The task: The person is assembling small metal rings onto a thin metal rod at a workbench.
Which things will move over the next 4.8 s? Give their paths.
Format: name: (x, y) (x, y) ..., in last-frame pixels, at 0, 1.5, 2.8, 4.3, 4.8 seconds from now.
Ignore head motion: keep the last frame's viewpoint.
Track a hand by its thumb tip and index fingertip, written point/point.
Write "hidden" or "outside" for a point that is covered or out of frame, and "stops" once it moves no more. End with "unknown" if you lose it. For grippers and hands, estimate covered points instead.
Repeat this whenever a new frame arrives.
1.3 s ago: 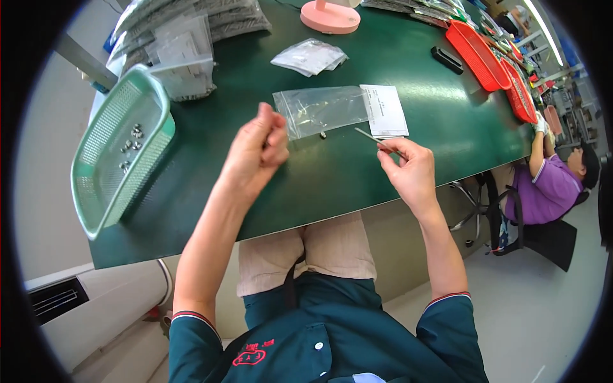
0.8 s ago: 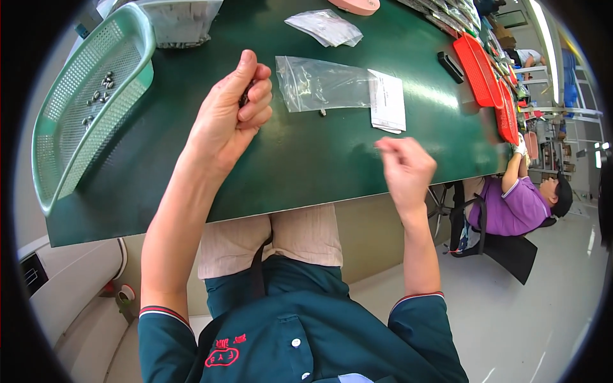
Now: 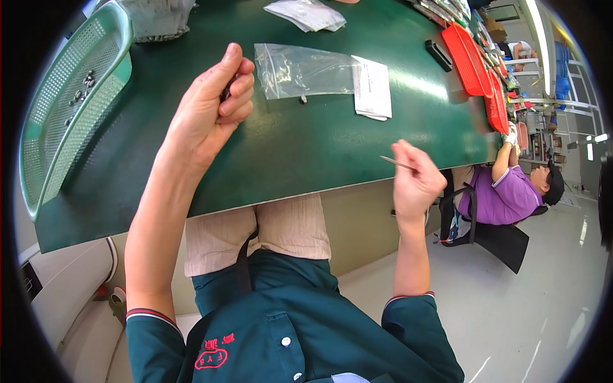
thin metal rod: (406, 166) (429, 225) (392, 239) (386, 242) (373, 245)
handful of small metal beads: (228, 88) (239, 115) hidden hidden hidden
small metal bead: hidden (414, 208) (389, 225) (384, 228) (348, 256)
left hand: (229, 45)/(245, 68) (245, 72)/(258, 106) (342, 237)/(340, 256) unknown
right hand: (387, 147)/(393, 147) (420, 208)/(414, 205) (393, 223)/(387, 225) (389, 225)/(382, 230) (351, 251)/(350, 253)

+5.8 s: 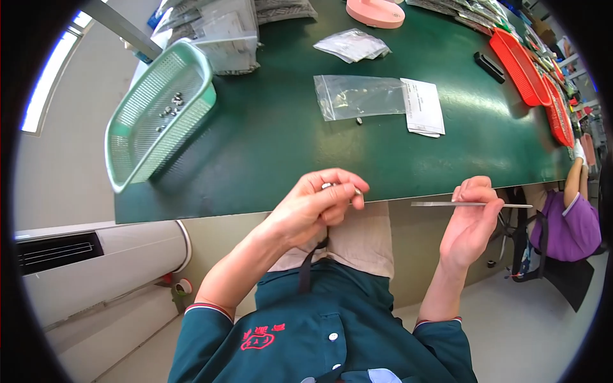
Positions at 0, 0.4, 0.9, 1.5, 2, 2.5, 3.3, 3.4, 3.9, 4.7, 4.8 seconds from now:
thin metal rod: (471, 204) (420, 186) (406, 189) (491, 218) (477, 231) (470, 237) (498, 248) (468, 233) (420, 224) (431, 227) (430, 229)
handful of small metal beads: (329, 186) (308, 166) (310, 168) (300, 184) (306, 185) (312, 187) (307, 192) (319, 192) (344, 211) (376, 233) (380, 236)
small metal bead: (358, 191) (334, 165) (334, 167) (315, 162) (321, 164) (327, 166) (323, 169) (335, 172) (258, 140) (366, 212) (369, 215)
left hand: (349, 187)/(360, 189) (324, 160)/(334, 161) (324, 160)/(335, 164) (305, 158)/(317, 158) unknown
right hand: (498, 203)/(465, 196) (415, 183)/(404, 178) (397, 183)/(385, 180) (495, 218)/(488, 208) (478, 224)/(474, 217) (466, 230)/(470, 225) (472, 240)/(472, 242) (459, 230)/(457, 225) (408, 241)/(396, 218) (403, 234)/(407, 227) (403, 237)/(407, 230)

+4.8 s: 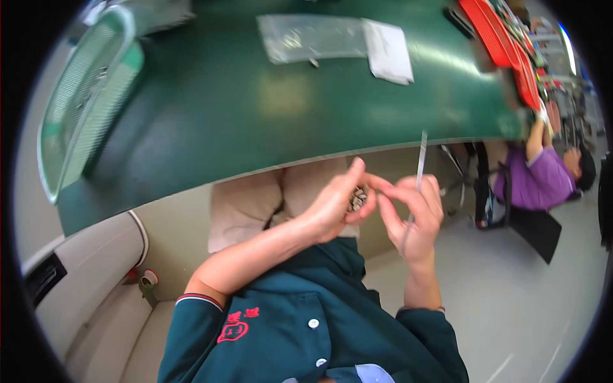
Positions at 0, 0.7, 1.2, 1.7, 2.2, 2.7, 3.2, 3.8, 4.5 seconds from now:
thin metal rod: (417, 190) (430, 221) (401, 225) (405, 228) (409, 217) (436, 152) (419, 132) (378, 145) (379, 144)
handful of small metal beads: (357, 198) (374, 213) (377, 222) (378, 224) (363, 207) (298, 72) (302, 84) stops
small metal bead: (349, 174) (409, 219) (401, 223) (400, 226) (380, 170) (334, 77) (337, 91) stops
left hand: (356, 159)/(386, 191) (391, 207)/(398, 222) (397, 224)/(394, 235) (396, 225)/(393, 235) (386, 210)/(387, 216) (327, 74)/(332, 86) (333, 90)/(337, 94) (322, 78)/(328, 91) (326, 80)/(325, 94)
right hand: (384, 198)/(391, 191) (405, 222)/(408, 217) (402, 226)/(396, 222) (400, 229)/(396, 224) (386, 218)/(392, 206) (415, 137)/(404, 127) (399, 113)/(388, 110) (359, 124)/(357, 117) (357, 119)/(354, 115)

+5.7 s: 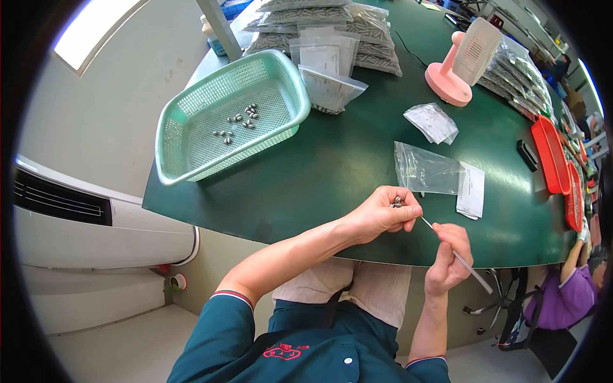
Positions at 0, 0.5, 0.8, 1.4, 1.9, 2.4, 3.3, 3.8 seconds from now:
thin metal rod: (454, 253) (461, 244) (453, 246) (439, 256) (439, 237) (439, 218) (476, 268) (493, 291)
handful of small metal beads: (397, 202) (396, 200) (390, 199) (390, 198) (397, 204) (397, 209) (395, 221) hidden
small metal bead: (420, 215) (420, 212) (414, 211) (413, 210) (418, 214) hidden hidden (494, 266)
left hand: (418, 208)/(414, 215) (414, 204)/(410, 212) (410, 204)/(405, 211) (408, 202)/(407, 210) (414, 204)/(415, 217) (415, 209)/(410, 223) (411, 197)/(404, 219) unknown
right hand: (445, 238)/(441, 233) (443, 230)/(441, 227) (432, 229)/(433, 227) (428, 232)/(429, 229) (463, 222)/(451, 214) (419, 224)/(419, 219) (477, 257)/(480, 257) (484, 266)/(487, 267)

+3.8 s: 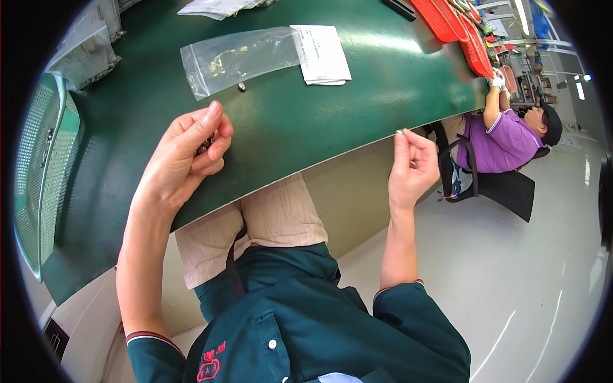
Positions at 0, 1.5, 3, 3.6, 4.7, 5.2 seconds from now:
thin metal rod: (414, 162) (401, 188) (53, 107) (231, 117) (404, 168) (400, 170)
handful of small metal beads: hidden (205, 152) (223, 121) (217, 141) (215, 158) (218, 163)
small metal bead: (400, 131) (410, 166) (53, 132) hidden hidden hidden
right hand: (386, 135)/(390, 135) (410, 169)/(407, 164) (54, 111)/(63, 93) (229, 129)/(223, 114) (399, 177)/(394, 171) (401, 171)/(392, 165)

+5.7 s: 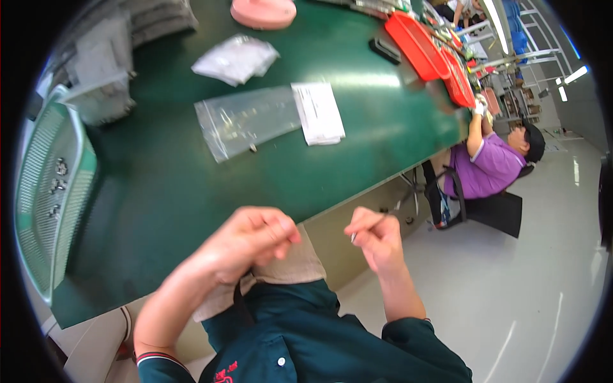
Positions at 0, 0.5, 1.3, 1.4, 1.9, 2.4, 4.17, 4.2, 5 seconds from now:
thin metal rod: (376, 223) (314, 176) (347, 198) (345, 196) (327, 215) (320, 228) (343, 187) (342, 195) (330, 210)
small metal bead: (353, 237) (325, 213) (271, 170) (271, 170) (274, 170) (272, 173) (276, 177) (277, 177) (271, 176)
left hand: (290, 221)/(294, 242) (285, 187)/(285, 192) (260, 162)/(268, 166) (260, 163)/(268, 167) (263, 166)/(270, 171) (265, 165)/(261, 182) stops
right hand: (351, 236)/(345, 232) (294, 178)/(288, 179) (339, 193)/(325, 189) (335, 191)/(320, 188) (311, 206)/(306, 194) (307, 222)/(302, 205) (337, 184)/(314, 185) (331, 193)/(312, 189) (310, 202)/(304, 196)

